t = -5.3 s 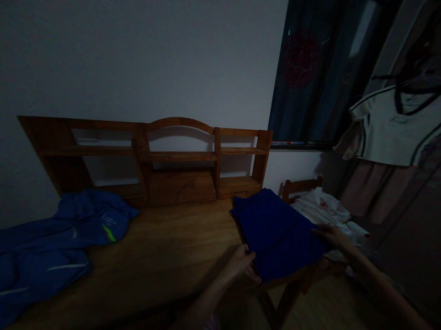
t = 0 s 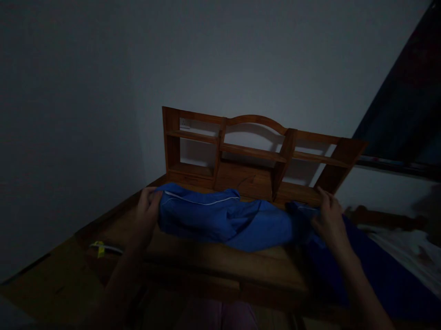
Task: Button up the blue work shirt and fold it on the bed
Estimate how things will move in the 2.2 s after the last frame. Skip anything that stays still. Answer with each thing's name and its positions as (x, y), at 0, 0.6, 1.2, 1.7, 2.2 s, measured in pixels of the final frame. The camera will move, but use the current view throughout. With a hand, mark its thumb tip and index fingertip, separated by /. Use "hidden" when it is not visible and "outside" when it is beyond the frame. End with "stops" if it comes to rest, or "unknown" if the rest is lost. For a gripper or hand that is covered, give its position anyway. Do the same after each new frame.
blue work shirt with neon stripe: (231, 220) (229, 229) (265, 156) (258, 180) (256, 219)
left hand: (161, 192)/(161, 190) (178, 191)/(179, 193) (188, 85)/(168, 92) (190, 84)/(170, 63) (256, 174)/(262, 167)
right hand: (315, 213)/(318, 189) (231, 190)/(227, 184) (354, 55)/(342, 82) (342, 78)/(345, 103) unknown

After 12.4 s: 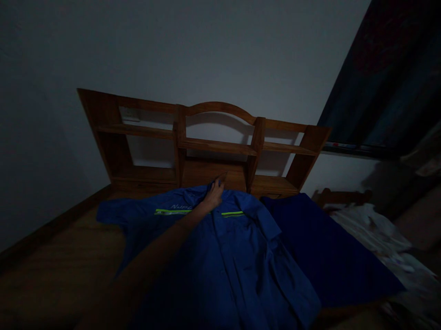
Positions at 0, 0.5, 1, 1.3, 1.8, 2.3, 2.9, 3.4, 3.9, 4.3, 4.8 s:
blue work shirt with neon stripe: (217, 257) (223, 256) (219, 262) (213, 261) (214, 248) (215, 254) (214, 253) (215, 256) stops
left hand: (222, 195)/(227, 183) (227, 183)/(237, 173) (214, 219)/(216, 220) (204, 208)/(206, 195) (211, 211)/(216, 203) (212, 211)/(214, 208) (212, 211)/(214, 210) (215, 209)/(217, 209) (218, 210)/(217, 210) (216, 213)/(215, 211) (215, 211)/(214, 211)

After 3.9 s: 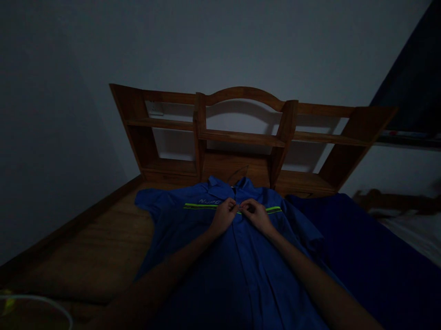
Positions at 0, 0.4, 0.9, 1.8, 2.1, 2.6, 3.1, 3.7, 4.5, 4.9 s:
left hand: (238, 205)/(238, 206) (236, 208)/(235, 206) (235, 207)/(234, 206) (234, 210)/(232, 204) (236, 208)/(235, 200) (241, 211)/(240, 204) (240, 211)/(241, 207) (239, 210)/(242, 208) (237, 205)/(238, 202) (185, 199)/(175, 190)
right hand: (242, 208)/(241, 206) (242, 211)/(239, 209) (242, 207)/(239, 206) (240, 209)/(240, 207) (240, 208)/(241, 207) (242, 206)/(242, 208) (242, 207)/(242, 208) (242, 207)/(242, 207) (243, 204)/(243, 203) (290, 210)/(297, 208)

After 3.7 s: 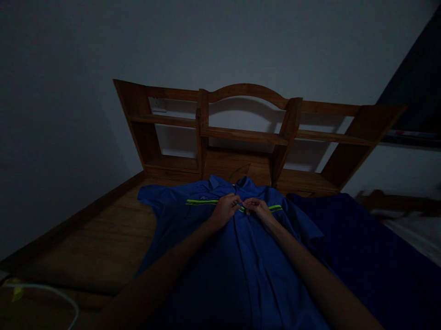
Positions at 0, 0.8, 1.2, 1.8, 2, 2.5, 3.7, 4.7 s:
blue work shirt with neon stripe: (237, 256) (238, 256) (235, 257) (232, 250) (235, 248) (229, 249) (234, 240) (233, 247)
left hand: (241, 207)/(243, 205) (239, 202)/(239, 199) (187, 196)/(178, 187) (172, 185)/(170, 182) (175, 185)/(175, 180) (229, 211)/(229, 213) (233, 230)/(232, 225) (232, 224)/(232, 226)
right hand: (244, 204)/(243, 205) (244, 201)/(244, 200) (292, 208)/(299, 206) (326, 172)/(327, 172) (318, 179)/(319, 176) (255, 224)/(249, 224) (247, 229)/(236, 226) (237, 227)/(237, 227)

